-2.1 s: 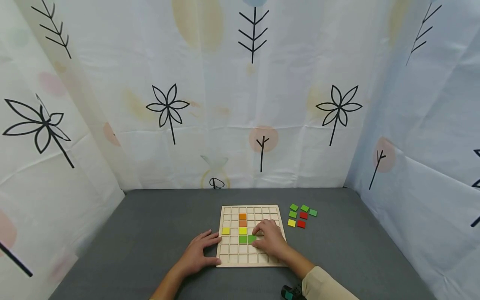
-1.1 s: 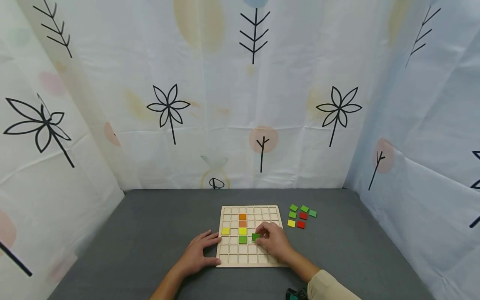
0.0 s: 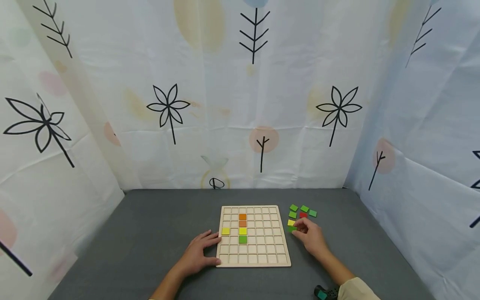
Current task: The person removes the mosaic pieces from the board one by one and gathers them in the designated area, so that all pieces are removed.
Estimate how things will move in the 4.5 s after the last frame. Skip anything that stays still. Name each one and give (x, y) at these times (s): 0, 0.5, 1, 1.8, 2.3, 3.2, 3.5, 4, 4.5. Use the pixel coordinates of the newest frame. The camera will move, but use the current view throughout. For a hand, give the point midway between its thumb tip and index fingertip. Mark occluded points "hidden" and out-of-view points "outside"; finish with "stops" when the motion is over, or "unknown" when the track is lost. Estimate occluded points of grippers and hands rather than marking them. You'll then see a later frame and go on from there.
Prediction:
green square tile: (292, 229) (308, 222) (312, 221) stops
right hand: (293, 231) (309, 225) (313, 223) (313, 222) (302, 218) (274, 219) (265, 221) (251, 222) (242, 219)

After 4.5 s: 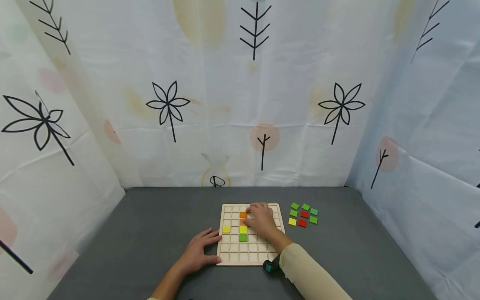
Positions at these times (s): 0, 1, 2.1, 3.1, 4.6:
orange square tile: (243, 215) (243, 215) (243, 215) (263, 216) (307, 232)
right hand: (243, 217) (242, 216) (241, 215) (262, 218) (308, 233)

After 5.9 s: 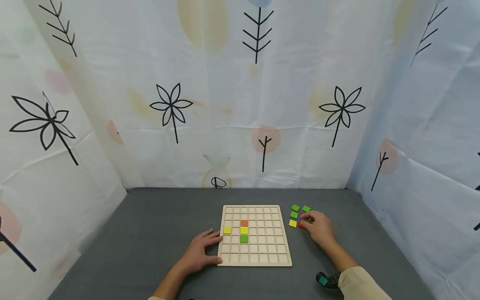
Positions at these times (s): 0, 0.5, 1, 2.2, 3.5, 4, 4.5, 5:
right hand: (301, 222) (280, 217) (264, 219) (245, 224) (244, 225) (242, 223) (242, 224) (246, 222)

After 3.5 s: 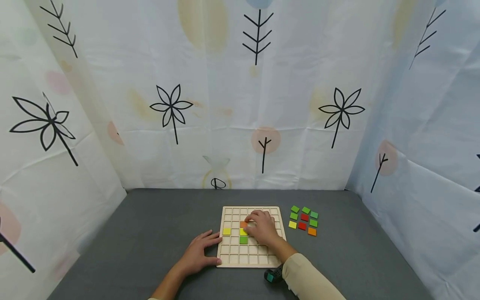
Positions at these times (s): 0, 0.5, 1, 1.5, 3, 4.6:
light orange square tile: (243, 224) (243, 224) (243, 224) (248, 222) (284, 226) (290, 231)
right hand: (243, 226) (242, 224) (241, 225) (246, 223) (283, 228) (291, 233)

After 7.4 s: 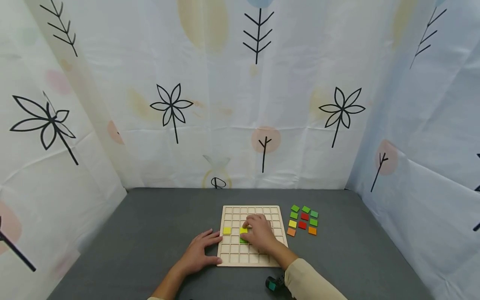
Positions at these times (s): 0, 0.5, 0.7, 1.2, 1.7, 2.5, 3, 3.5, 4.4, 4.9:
yellow square tile: (244, 231) (243, 231) (243, 230) (251, 227) (268, 227) (293, 231) (300, 236) stops
right hand: (240, 234) (241, 230) (240, 231) (248, 229) (265, 228) (294, 231) (300, 237) (300, 236) (296, 231) (284, 229)

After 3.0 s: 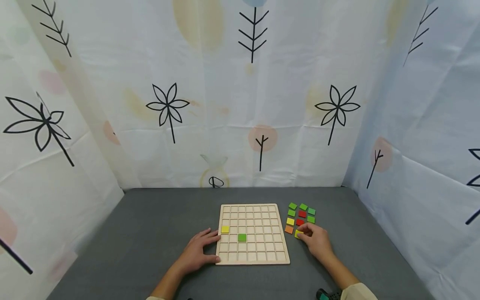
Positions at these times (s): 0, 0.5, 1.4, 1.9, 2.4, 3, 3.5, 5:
right hand: (297, 234) (298, 234) (293, 228) (282, 227) (268, 229) (250, 232) (242, 237) (240, 239)

